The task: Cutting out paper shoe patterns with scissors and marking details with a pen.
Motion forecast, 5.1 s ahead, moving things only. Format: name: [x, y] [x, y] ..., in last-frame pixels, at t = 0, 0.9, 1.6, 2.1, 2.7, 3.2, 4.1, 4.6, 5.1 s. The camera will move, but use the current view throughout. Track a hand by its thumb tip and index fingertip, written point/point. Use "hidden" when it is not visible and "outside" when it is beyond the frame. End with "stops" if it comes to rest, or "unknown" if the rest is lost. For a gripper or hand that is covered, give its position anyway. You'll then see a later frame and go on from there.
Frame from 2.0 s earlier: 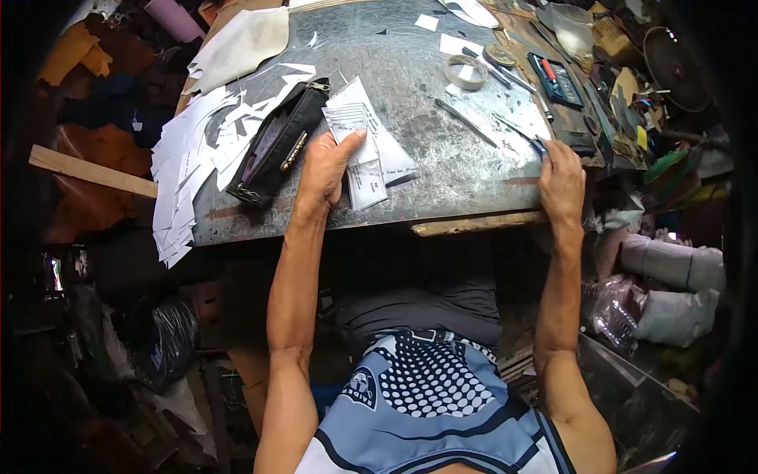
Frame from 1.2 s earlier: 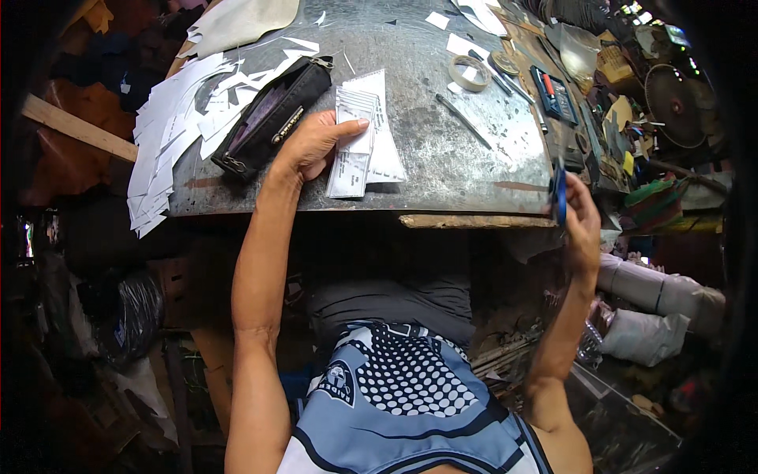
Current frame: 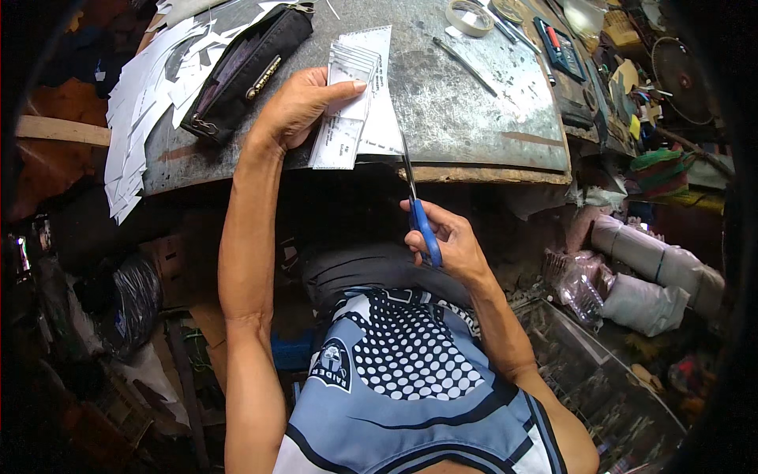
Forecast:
blue-handled scissors: [416, 204] [415, 202] [415, 201] [415, 200] [415, 200] [419, 201] [428, 205] stops
stack of paper shoe patterns: [347, 104] [345, 105] [345, 104] [346, 104] [346, 104] [346, 106] [371, 127] [376, 125] [380, 124]
flared paper pattern piece: [380, 97] [379, 97] [380, 96] [380, 96] [380, 96] [380, 98] [408, 122] [414, 121] [419, 120]
left hand: [362, 86]/[366, 88] [360, 87]/[364, 88] [360, 86]/[364, 87] [362, 84]/[366, 87] [361, 85]/[365, 87] [362, 87]/[364, 89] [394, 108]/[392, 111] [398, 108]/[395, 110] [401, 106]/[400, 113]

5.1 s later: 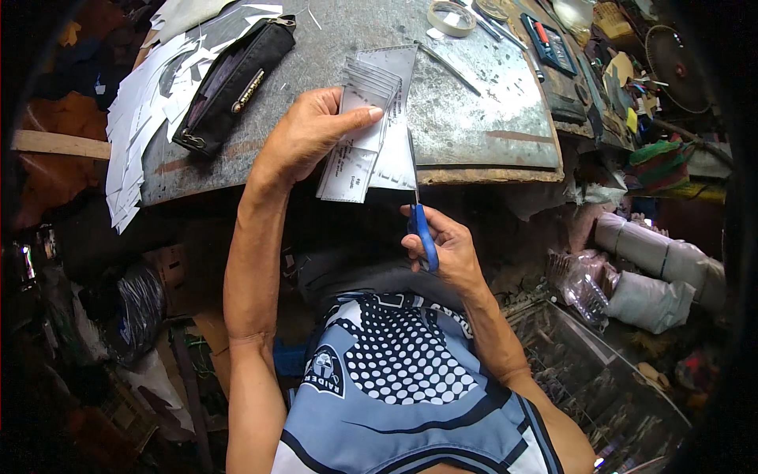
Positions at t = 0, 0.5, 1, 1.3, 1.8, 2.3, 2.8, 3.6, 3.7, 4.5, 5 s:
blue-handled scissors: [418, 206] [424, 205] [429, 209] [430, 208] [428, 205] [428, 202] [426, 200] [432, 212] stops
stack of paper shoe patterns: [360, 130] [366, 135] [370, 139] [370, 139] [370, 139] [372, 142] [370, 142] [374, 146] [373, 146] [376, 149] [376, 151]
flared paper pattern piece: [398, 124] [404, 129] [409, 133] [409, 133] [409, 132] [410, 131] [408, 129] [412, 134] stops
left hand: [378, 111]/[380, 118] [387, 119]/[386, 126] [391, 125]/[390, 129] [389, 124]/[390, 128] [390, 123]/[390, 127] [390, 123]/[391, 128] [388, 121]/[391, 126] [391, 125]/[394, 130] [392, 127]/[395, 131] stops
right hand: [401, 243]/[401, 209] [402, 239]/[403, 200] [402, 236]/[405, 196] [401, 236]/[405, 196] [400, 232]/[404, 193] [399, 230]/[402, 193] stops

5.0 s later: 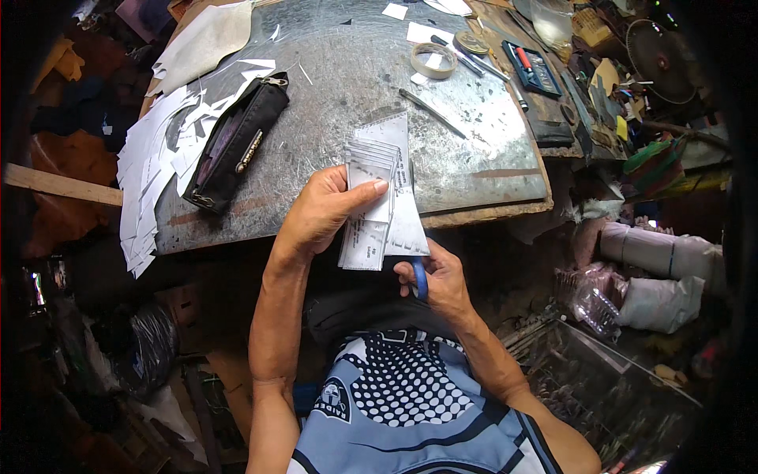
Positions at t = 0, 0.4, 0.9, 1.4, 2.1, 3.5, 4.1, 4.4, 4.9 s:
blue-handled scissors: [419, 265] [419, 266] [501, 142] [484, 124] [506, 140] stops
stack of paper shoe patterns: [370, 204] [368, 205] [352, 177] [329, 151] [332, 153] [309, 150] [327, 147] [327, 132] [325, 109]
flared paper pattern piece: [404, 190] [403, 191] [382, 167] [356, 133] [354, 130] [382, 114] [364, 121] [345, 95] hidden
left hand: [382, 185]/[388, 185] [381, 187]/[388, 186] [360, 157]/[367, 158] [325, 129]/[333, 122] [323, 129]/[335, 120] [294, 124]/[308, 114] [325, 129]/[338, 113] [323, 114]/[326, 95] [331, 121]/[328, 99]
right hand: [394, 270]/[394, 237] [394, 270]/[395, 235] [509, 177]/[515, 138] [497, 127]/[499, 117] [380, 129]/[375, 124] [434, 124]/[427, 118] [370, 87]/[351, 65] [354, 88]/[362, 57] [354, 134]/[354, 101]

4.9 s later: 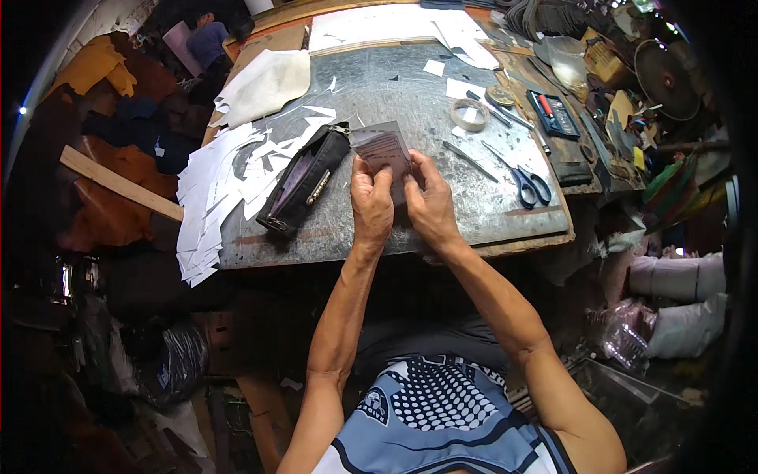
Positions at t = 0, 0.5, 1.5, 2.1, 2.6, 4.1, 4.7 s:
stack of paper shoe patterns: [383, 158] [392, 158] [385, 156] [361, 181] [355, 180] [417, 209] [418, 191]
left hand: [388, 168]/[385, 149] [397, 173]/[396, 156] [393, 177]/[394, 159] [352, 163]/[354, 140] [353, 162]/[354, 149] [415, 209]/[425, 209] [409, 189]/[404, 158]
right hand: [406, 179]/[405, 152] [401, 188]/[412, 155] [410, 192]/[418, 158] [399, 207]/[392, 201] [395, 214]/[392, 185] [431, 186]/[434, 194] [436, 173]/[432, 182]

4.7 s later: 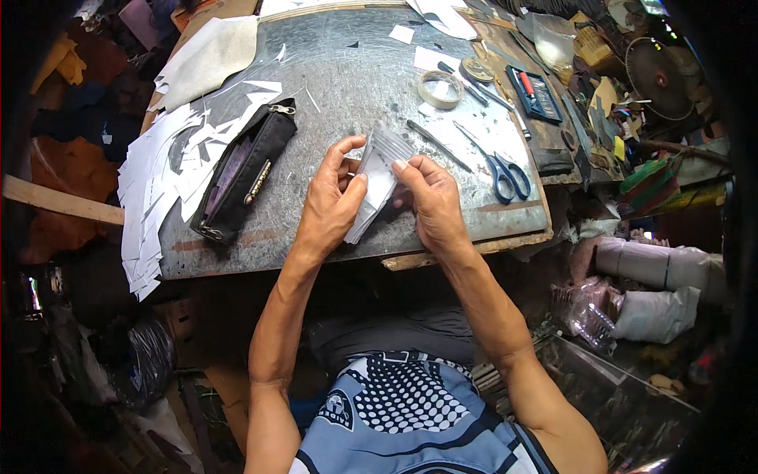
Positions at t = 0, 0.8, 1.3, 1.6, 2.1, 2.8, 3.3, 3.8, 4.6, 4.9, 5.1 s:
grey pen: [439, 146] [439, 146] [439, 146] [427, 134] [445, 145] [419, 148] [418, 148] [419, 149] [420, 149] [418, 149] [426, 143]
stack of paper shoe patterns: [378, 182] [376, 182] [360, 181] [370, 174] stops
left hand: [366, 180]/[362, 142] [359, 183]/[365, 143] [344, 182]/[352, 180] [346, 175]/[354, 171] [351, 180]/[361, 166] stops
right hand: [400, 162]/[395, 172] [402, 166]/[405, 146] [414, 169]/[416, 151] [444, 155]/[442, 137] [410, 147]/[410, 141] [389, 152]/[385, 153] [388, 153]/[386, 155] [391, 154]/[387, 155] [387, 155]/[383, 155] [386, 154]/[382, 154] [394, 146]/[387, 147]

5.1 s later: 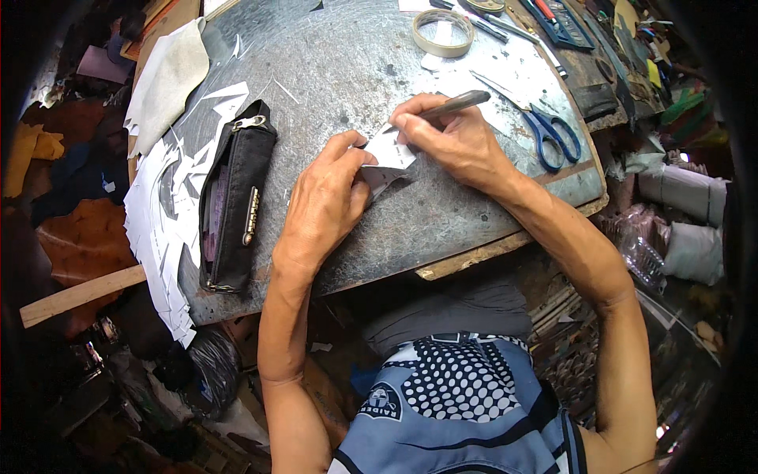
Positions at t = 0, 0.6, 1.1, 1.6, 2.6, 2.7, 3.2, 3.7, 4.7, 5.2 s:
grey pen: [442, 109] [447, 150] [433, 149] [421, 154] [438, 126] [437, 127] [437, 125] [436, 126] [435, 108] [404, 120]
left hand: [359, 181]/[368, 159] [353, 172]/[364, 142] [355, 173]/[363, 141] [357, 175]/[369, 148] [359, 179]/[369, 157] [358, 179]/[368, 158] [361, 180]/[368, 158] [361, 181]/[368, 159] [356, 174]/[371, 140] [358, 171]/[370, 128]
right hand: [401, 124]/[393, 123] [414, 142]/[397, 124] [401, 140]/[393, 123] [390, 150]/[392, 112] [394, 139]/[394, 138] [393, 139]/[393, 139] [394, 137]/[392, 136] [396, 135]/[395, 134] [422, 128]/[419, 134] [400, 152]/[399, 151]

